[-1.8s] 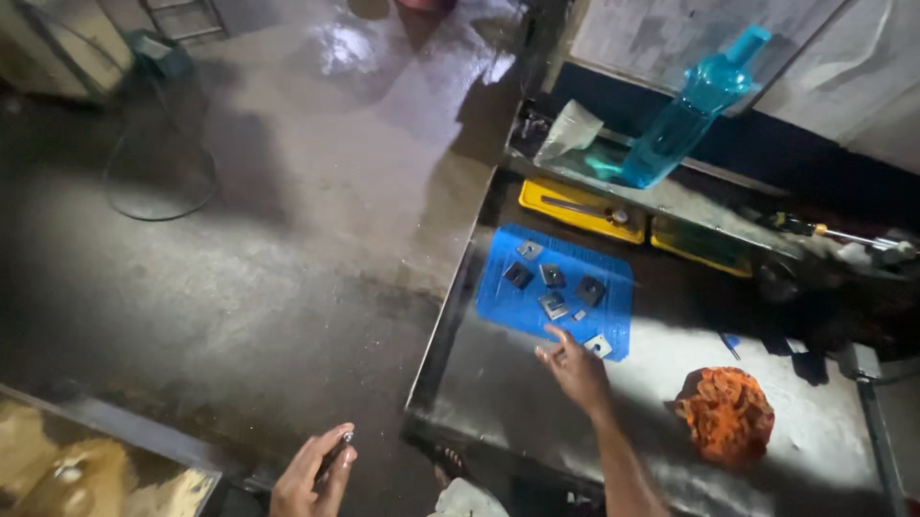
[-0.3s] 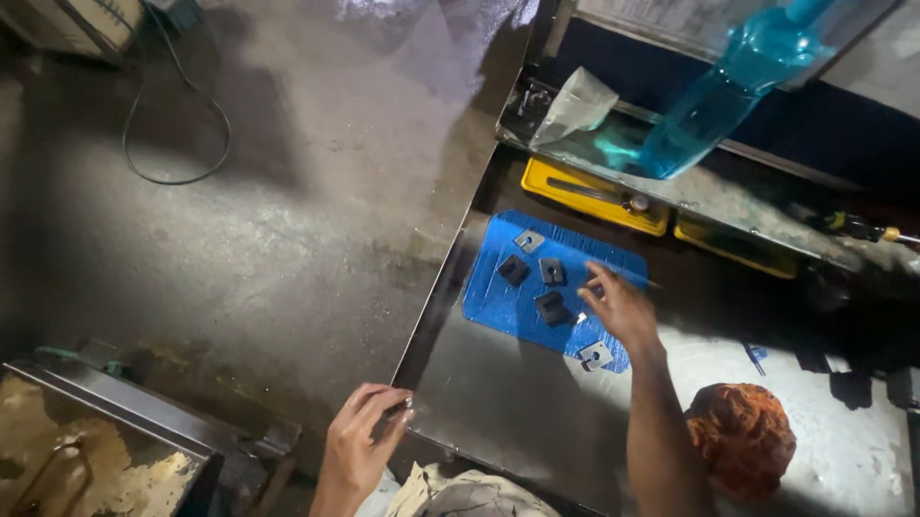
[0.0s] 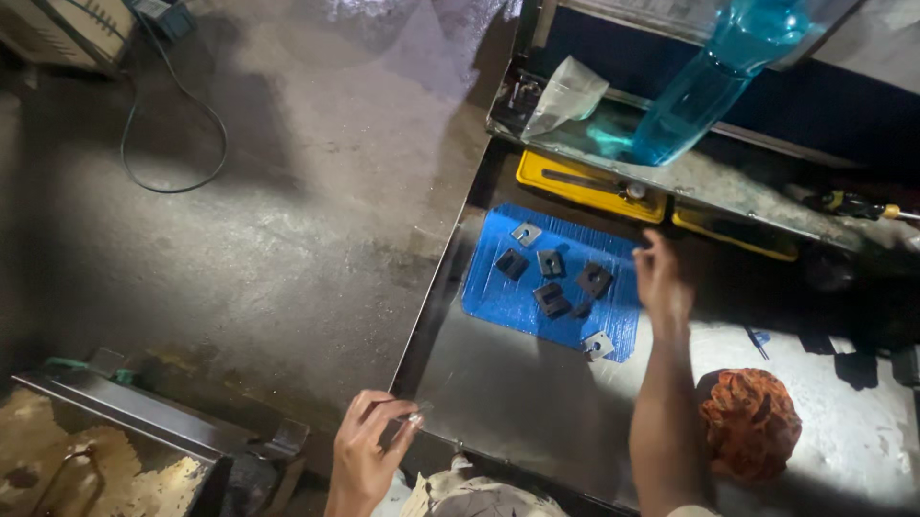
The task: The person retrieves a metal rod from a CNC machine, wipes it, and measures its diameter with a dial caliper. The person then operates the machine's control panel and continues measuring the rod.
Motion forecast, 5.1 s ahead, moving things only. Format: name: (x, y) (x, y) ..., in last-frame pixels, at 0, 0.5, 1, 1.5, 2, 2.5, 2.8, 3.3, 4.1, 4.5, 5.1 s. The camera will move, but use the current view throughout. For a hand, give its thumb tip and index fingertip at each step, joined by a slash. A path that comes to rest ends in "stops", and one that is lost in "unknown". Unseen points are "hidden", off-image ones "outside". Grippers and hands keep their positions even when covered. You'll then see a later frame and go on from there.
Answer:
thin shiny metal rod: (402, 422) (343, 430) (333, 430) (313, 448) (292, 432) (271, 483) (266, 465) (266, 450) (246, 489) stops
dial caliper with orange bezel: (628, 191) (628, 191) (628, 191) (596, 191) (414, 345) (345, 404) (343, 409) (365, 418) (361, 438) (349, 453) (331, 475)
left hand: (414, 421)/(409, 406) (336, 441)/(328, 433) (322, 457)/(318, 432) (317, 462)/(314, 437) (296, 442)/(276, 415) (262, 489)/(266, 460) (272, 470)/(268, 441) (282, 457)/(277, 427) (269, 492)/(230, 455) (277, 486)/(240, 449) (281, 484)/(255, 445)
right hand: (629, 251)/(640, 231) (595, 259)/(607, 247) (559, 184)/(586, 173) (601, 211)/(603, 211) (442, 360)/(439, 334) (390, 404)/(369, 369) (386, 412)/(375, 374) (400, 421)/(398, 385) (407, 441)/(386, 393) (406, 442)/(364, 401) (389, 454)/(354, 424)

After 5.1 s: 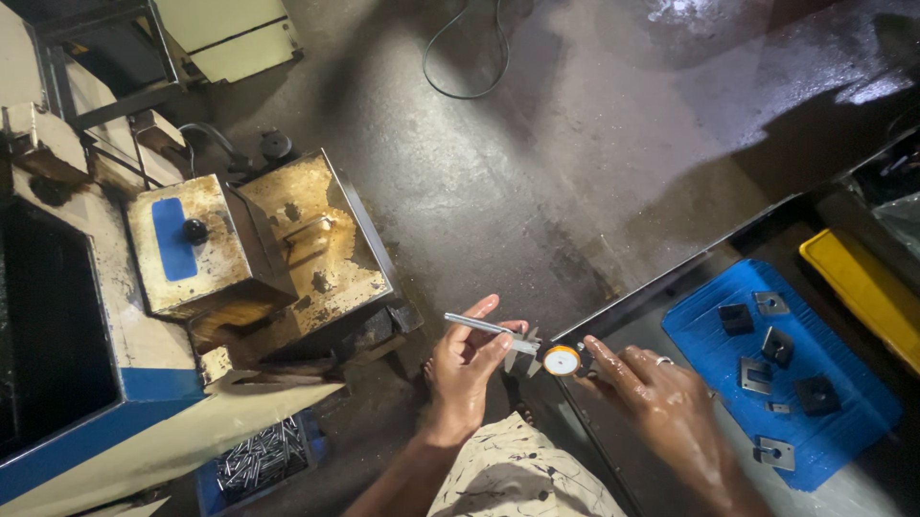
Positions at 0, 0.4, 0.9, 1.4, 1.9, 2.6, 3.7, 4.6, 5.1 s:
thin shiny metal rod: (482, 325) (479, 327) (481, 329) (480, 323) (469, 319) (483, 328) (476, 324) (478, 319) (494, 305)
dial caliper with orange bezel: (559, 360) (554, 360) (552, 360) (548, 357) (578, 358) (560, 358) (550, 358) (545, 354) (620, 328)
left hand: (507, 340)/(495, 301) (506, 339)/(487, 297) (507, 340)/(491, 301) (504, 336)/(493, 308) (488, 332)/(490, 311) (499, 342)/(490, 306) (501, 339)/(486, 307) (502, 337)/(490, 312) (491, 319)/(486, 306)
right hand: (589, 385)/(586, 340) (582, 388)/(591, 345) (577, 388)/(592, 351) (570, 384)/(586, 349) (585, 389)/(603, 350) (587, 385)/(583, 337) (571, 383)/(581, 343) (566, 380)/(582, 347) (609, 360)/(646, 309)

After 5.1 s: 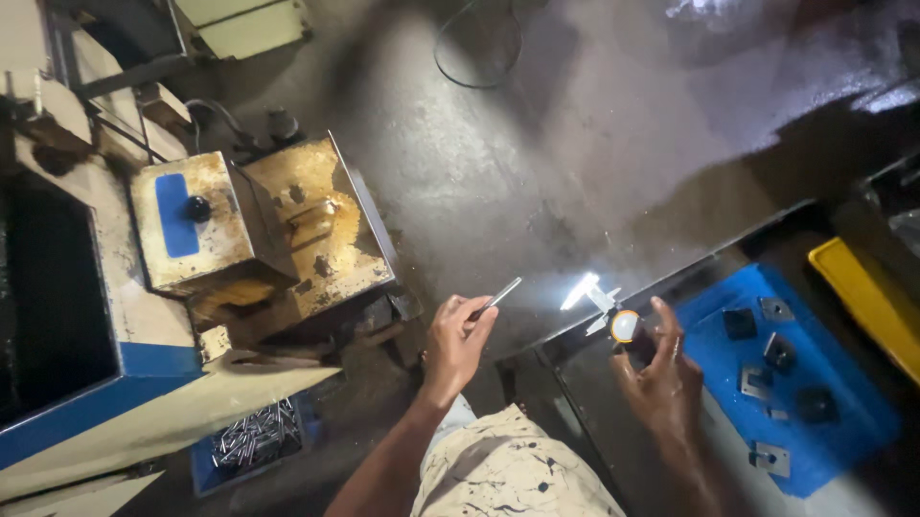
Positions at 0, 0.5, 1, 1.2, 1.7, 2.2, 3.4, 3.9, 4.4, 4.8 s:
thin shiny metal rod: (496, 299) (501, 329) (515, 335) (520, 346) (516, 335) (519, 343) (493, 331) (528, 364) (545, 341) (549, 334)
dial caliper with orange bezel: (622, 325) (653, 324) (603, 334) (605, 336) (601, 350) (597, 355) (571, 354) (533, 404) (558, 382) (568, 367)
left hand: (493, 313)/(489, 300) (501, 333)/(498, 313) (521, 346)/(513, 322) (524, 346)/(520, 331) (521, 345)/(503, 311) (524, 343)/(502, 316) (491, 320)/(497, 298) (534, 380)/(550, 378) (553, 370)/(561, 353) (548, 353)/(561, 353)
right hand: (611, 356)/(650, 305) (643, 343)/(659, 329) (593, 370)/(607, 352) (592, 371)/(606, 358) (589, 378)/(597, 364) (583, 378)/(594, 362) (563, 389)/(597, 312) (547, 429)/(544, 323) (560, 401)/(557, 310) (565, 382)/(564, 300)

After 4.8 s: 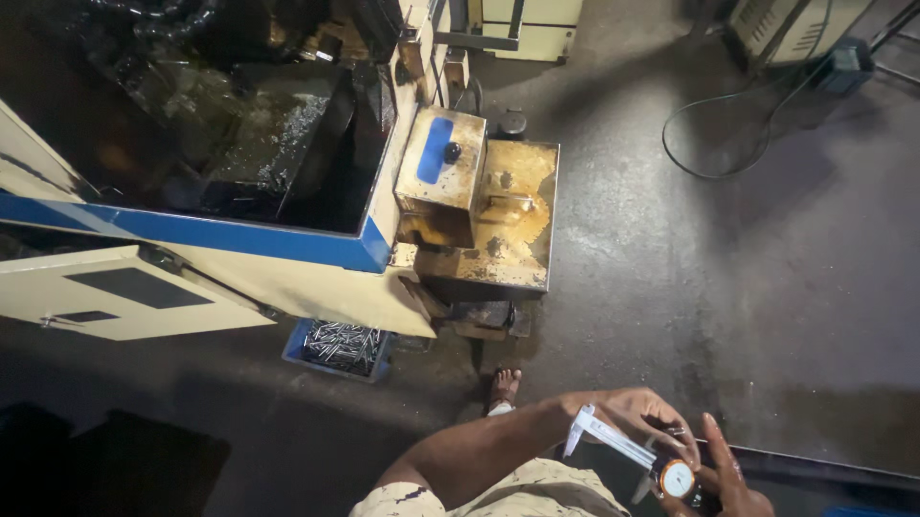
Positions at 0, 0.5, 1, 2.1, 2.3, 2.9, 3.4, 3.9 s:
thin shiny metal rod: (687, 435) (685, 436) hidden (654, 437) (655, 437) (647, 411) (640, 390) (643, 394)
dial caliper with orange bezel: (676, 478) (673, 479) (679, 468) (643, 473) (642, 475) (671, 458) (696, 456) (689, 455)
left hand: (677, 450)/(686, 461) (678, 455)/(688, 464) (661, 422)/(673, 427) (656, 459)/(663, 467) (650, 462)/(661, 467) (620, 389)/(635, 391) (637, 381)/(641, 362) (641, 386)/(642, 362)
right hand: (662, 489)/(715, 419) (662, 487)/(710, 423) (661, 482)/(720, 428) (640, 510)/(694, 428) (638, 512)/(691, 431) (660, 493)/(726, 440) (672, 472)/(760, 457) (665, 474)/(760, 457)

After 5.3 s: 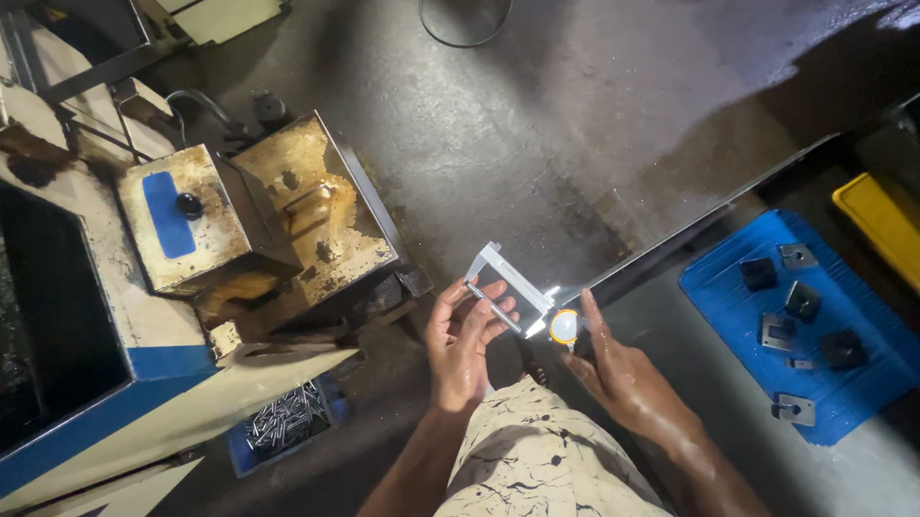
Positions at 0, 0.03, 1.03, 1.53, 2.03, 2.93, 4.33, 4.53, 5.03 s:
dial caliper with orange bezel: (563, 326) (564, 326) (558, 321) (563, 325) (564, 331) (559, 328) (559, 328) (559, 328) (591, 328)
left hand: (481, 306)/(475, 280) (482, 306)/(476, 279) (488, 311)/(470, 279) (495, 317)/(470, 279) (489, 320)/(472, 279) (489, 320)/(470, 278) (489, 319)/(471, 277) (489, 317)/(472, 278) (497, 324)/(485, 287)
right hand: (569, 366)/(591, 290) (569, 365)/(590, 290) (562, 355)/(585, 287) (568, 365)/(595, 289) (567, 369)/(594, 292) (561, 364)/(588, 293) (558, 361)/(584, 292) (560, 359)/(586, 289) (582, 357)/(639, 292)

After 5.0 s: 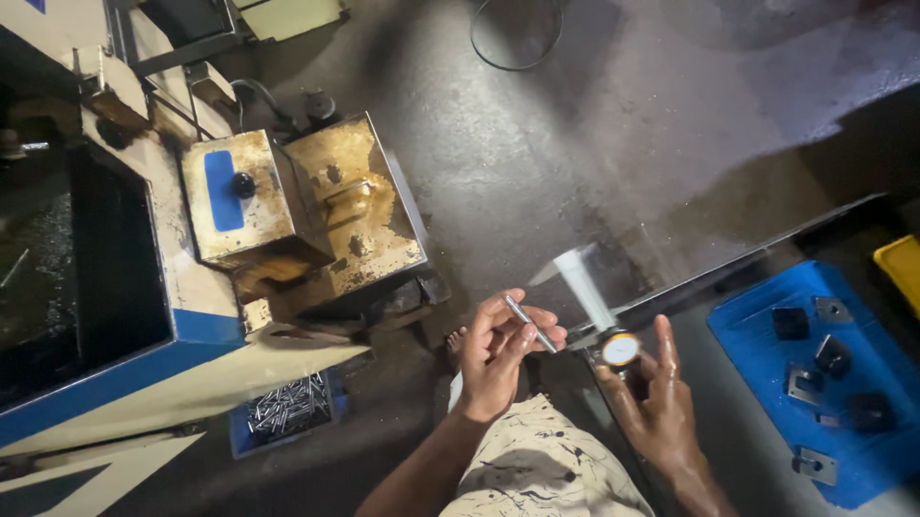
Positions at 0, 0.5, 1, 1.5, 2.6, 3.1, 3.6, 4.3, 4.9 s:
thin shiny metal rod: (530, 325) (528, 330) (510, 325) (510, 323) (522, 325) (526, 333) (520, 329) (513, 325) (512, 324)
dial caliper with orange bezel: (618, 348) (614, 354) (592, 346) (585, 342) (598, 343) (610, 346) (602, 344) (585, 343) (581, 339)
left hand: (527, 331)/(520, 294) (526, 335)/(518, 297) (506, 328)/(496, 294) (506, 328)/(494, 293) (518, 330)/(506, 295) (526, 336)/(516, 300) (521, 334)/(511, 299) (513, 332)/(501, 297) (511, 330)/(498, 296)
right hand: (606, 376)/(670, 317) (609, 391)/(656, 320) (595, 385)/(626, 320) (582, 379)/(618, 316) (594, 378)/(634, 315) (607, 383)/(644, 317) (610, 390)/(640, 319) (583, 382)/(618, 320) (580, 378)/(615, 316)

